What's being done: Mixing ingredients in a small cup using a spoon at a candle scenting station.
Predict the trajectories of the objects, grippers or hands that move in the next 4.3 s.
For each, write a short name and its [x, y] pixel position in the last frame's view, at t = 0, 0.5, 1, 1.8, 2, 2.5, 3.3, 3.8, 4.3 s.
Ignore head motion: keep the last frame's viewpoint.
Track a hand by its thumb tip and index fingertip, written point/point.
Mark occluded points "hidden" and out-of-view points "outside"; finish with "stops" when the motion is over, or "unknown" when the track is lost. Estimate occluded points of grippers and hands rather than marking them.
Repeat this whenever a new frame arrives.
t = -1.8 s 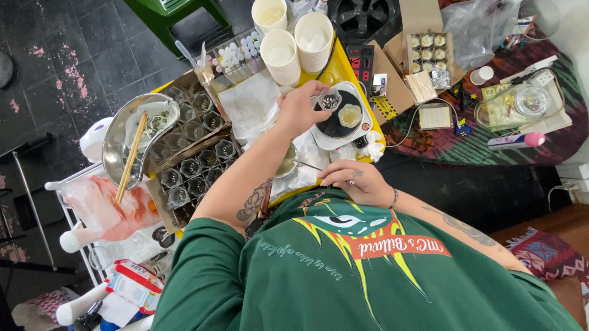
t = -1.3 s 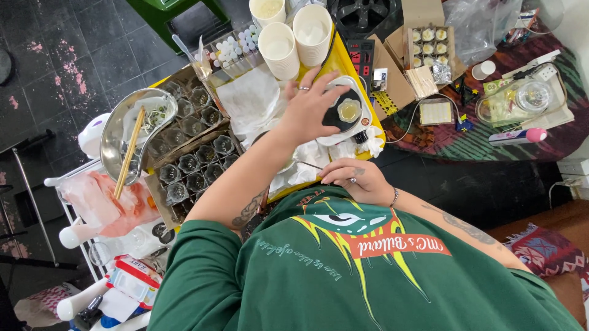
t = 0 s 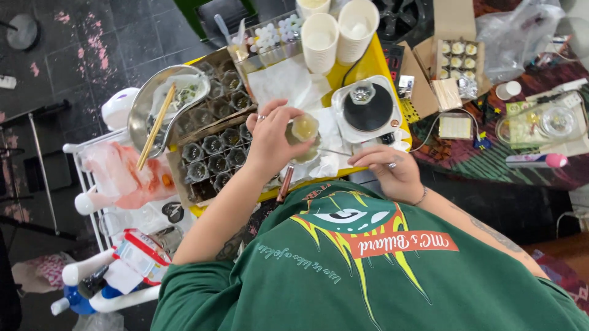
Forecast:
waxy flower-shaped glass cup: [304, 128] [293, 151] [298, 151] [301, 150] [300, 150] [299, 147] [297, 147] [292, 143] [292, 142]
long thin metal spoon: [344, 154] [319, 154] [307, 162] [305, 149] [306, 147] [308, 141] [319, 147] [333, 125] [342, 130]
left hand: [310, 143]/[300, 117] [298, 164]/[288, 143] [304, 167]/[293, 143] [306, 163]/[295, 142] [308, 165]/[297, 143] [306, 161]/[291, 140] [303, 162]/[293, 139] [285, 159]/[278, 141] [281, 127]/[281, 132]
right hand: [366, 164]/[360, 165] [337, 156]/[334, 160] [321, 165]/[317, 166] [315, 145]/[312, 147] [306, 159]/[300, 159] [318, 137]/[316, 139] [331, 139]/[330, 145] [358, 116]/[349, 122] [377, 119]/[364, 129]

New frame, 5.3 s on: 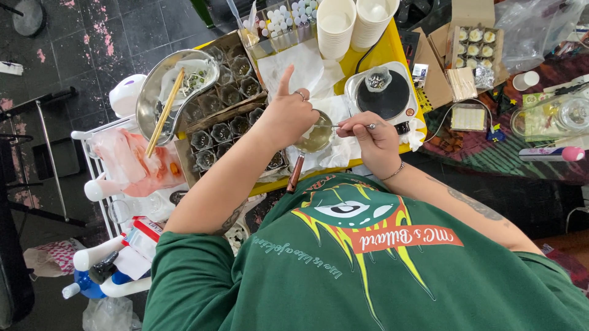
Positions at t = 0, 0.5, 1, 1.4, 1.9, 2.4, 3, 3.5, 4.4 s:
waxy flower-shaped glass cup: [307, 131] [305, 127] [296, 125] [292, 127] [295, 127] [295, 128] [298, 128] stops
long thin metal spoon: [339, 126] [343, 127] [347, 140] [366, 133] [369, 136] [384, 134] [379, 135] [376, 130] [390, 138]
left hand: [295, 131]/[300, 126] [294, 134]/[301, 119] [295, 144]/[300, 118] [293, 143]/[293, 119] [297, 143]/[294, 116] [298, 146]/[295, 119] [301, 146]/[299, 118] stops
right hand: [355, 125]/[346, 127] [362, 125]/[354, 129] [366, 155]/[360, 155] [402, 129]/[397, 126] [398, 127]/[396, 127] [421, 127]/[420, 125] [409, 129]/[410, 127] [409, 125]/[409, 126] [422, 134]/[422, 136]

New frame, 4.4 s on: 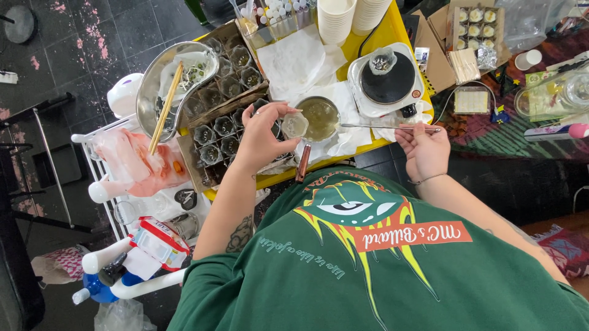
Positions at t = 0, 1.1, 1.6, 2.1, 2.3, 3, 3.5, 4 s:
small clear flower-shaped glass cup: [383, 62] [383, 62] [383, 62] [383, 62] [383, 62] [381, 66] [381, 70] [371, 72]
waxy flower-shaped glass cup: [294, 125] [293, 123] [301, 123] [362, 102] [398, 95] [402, 86] [400, 82] [400, 82]
left hand: [298, 142]/[295, 115] [297, 139]/[291, 114] [305, 138]/[301, 111] [356, 125]/[365, 90] [385, 116]/[402, 86] [392, 104]/[402, 76] [372, 92]/[381, 52] [369, 88]/[368, 61]
right hand: [420, 123]/[421, 124] [428, 112]/[431, 113] [414, 121]/[417, 120] [423, 132]/[429, 130] stops

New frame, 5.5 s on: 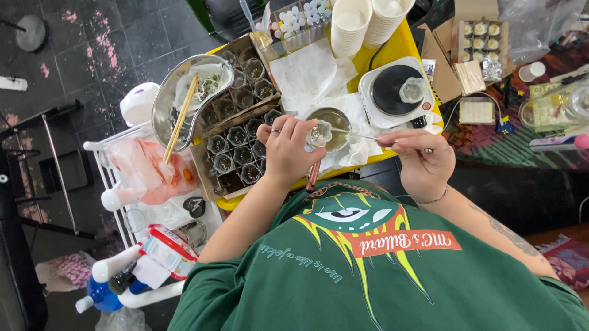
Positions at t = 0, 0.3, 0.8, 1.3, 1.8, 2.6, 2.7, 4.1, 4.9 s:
small clear flower-shaped glass cup: [318, 133] [320, 132] [323, 133] [323, 132] [323, 131] [328, 138] [328, 140] [329, 147] [327, 136]
long thin metal spoon: [372, 138] [372, 149] [372, 151] [371, 150] [364, 151] [369, 144] [372, 134] [365, 137] [378, 131]
left hand: [321, 148]/[314, 125] [321, 145]/[314, 124] [323, 145]/[317, 125] [322, 146]/[316, 125] [323, 143]/[316, 124] [326, 154]/[327, 129] [326, 157]/[326, 131] [327, 165]/[331, 138] [327, 152]/[321, 129]
right hand: [398, 144]/[404, 144] [394, 156]/[400, 157] [387, 162]/[395, 163] [383, 161]/[393, 160] [376, 164]/[384, 164] [389, 150]/[389, 155] [394, 138]/[396, 141] [385, 131]/[388, 134] [404, 129]/[407, 134]

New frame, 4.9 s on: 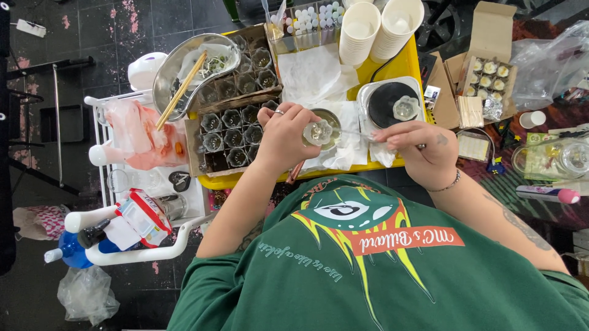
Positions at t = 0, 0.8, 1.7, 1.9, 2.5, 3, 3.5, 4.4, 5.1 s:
long thin metal spoon: [368, 135] [362, 140] [363, 145] [364, 150] [363, 143] [362, 146] [353, 155] [351, 159] [352, 150]
left hand: [316, 149]/[314, 125] [320, 142]/[312, 121] [322, 138]/[310, 118] [321, 136]/[310, 117] [324, 137]/[312, 119] [326, 138]/[314, 119] [328, 134]/[312, 120] [325, 133]/[311, 122] [326, 129]/[309, 119]
right hand: [392, 138]/[395, 142] [381, 148]/[382, 154] [384, 162]/[389, 162] [392, 163]/[388, 168] [380, 156]/[383, 156] [388, 161]/[393, 161] [375, 178]/[370, 179] [369, 189]/[368, 187] [369, 174]/[366, 174]

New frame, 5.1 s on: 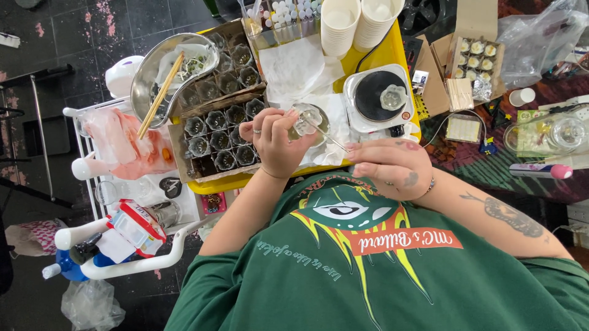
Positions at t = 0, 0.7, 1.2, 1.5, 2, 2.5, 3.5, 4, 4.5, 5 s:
small clear flower-shaped glass cup: [306, 120] [308, 120] [307, 119] [306, 117] [306, 117] [308, 118] [307, 119] [306, 121] [312, 124] [317, 148]
long thin metal spoon: [341, 146] [337, 147] [331, 155] [329, 155] [339, 149] [352, 134] [347, 144] [340, 144] [362, 124] [358, 124]
left hand: [314, 127]/[296, 118] [315, 128]/[298, 119] [311, 125]/[297, 116] [312, 124]/[296, 116] [311, 126]/[297, 113] [310, 128]/[301, 114] [314, 128]/[298, 116] [310, 127]/[297, 117] [319, 142]/[314, 111] [312, 169]/[326, 139]
right hand: [360, 169]/[356, 170] [349, 173]/[350, 168] [354, 191]/[343, 183] [353, 193]/[342, 187] [368, 173]/[363, 175] [376, 148]/[375, 154] [367, 166]/[366, 169] [359, 170]/[354, 170] [391, 123]/[397, 125] [389, 105]/[397, 112]

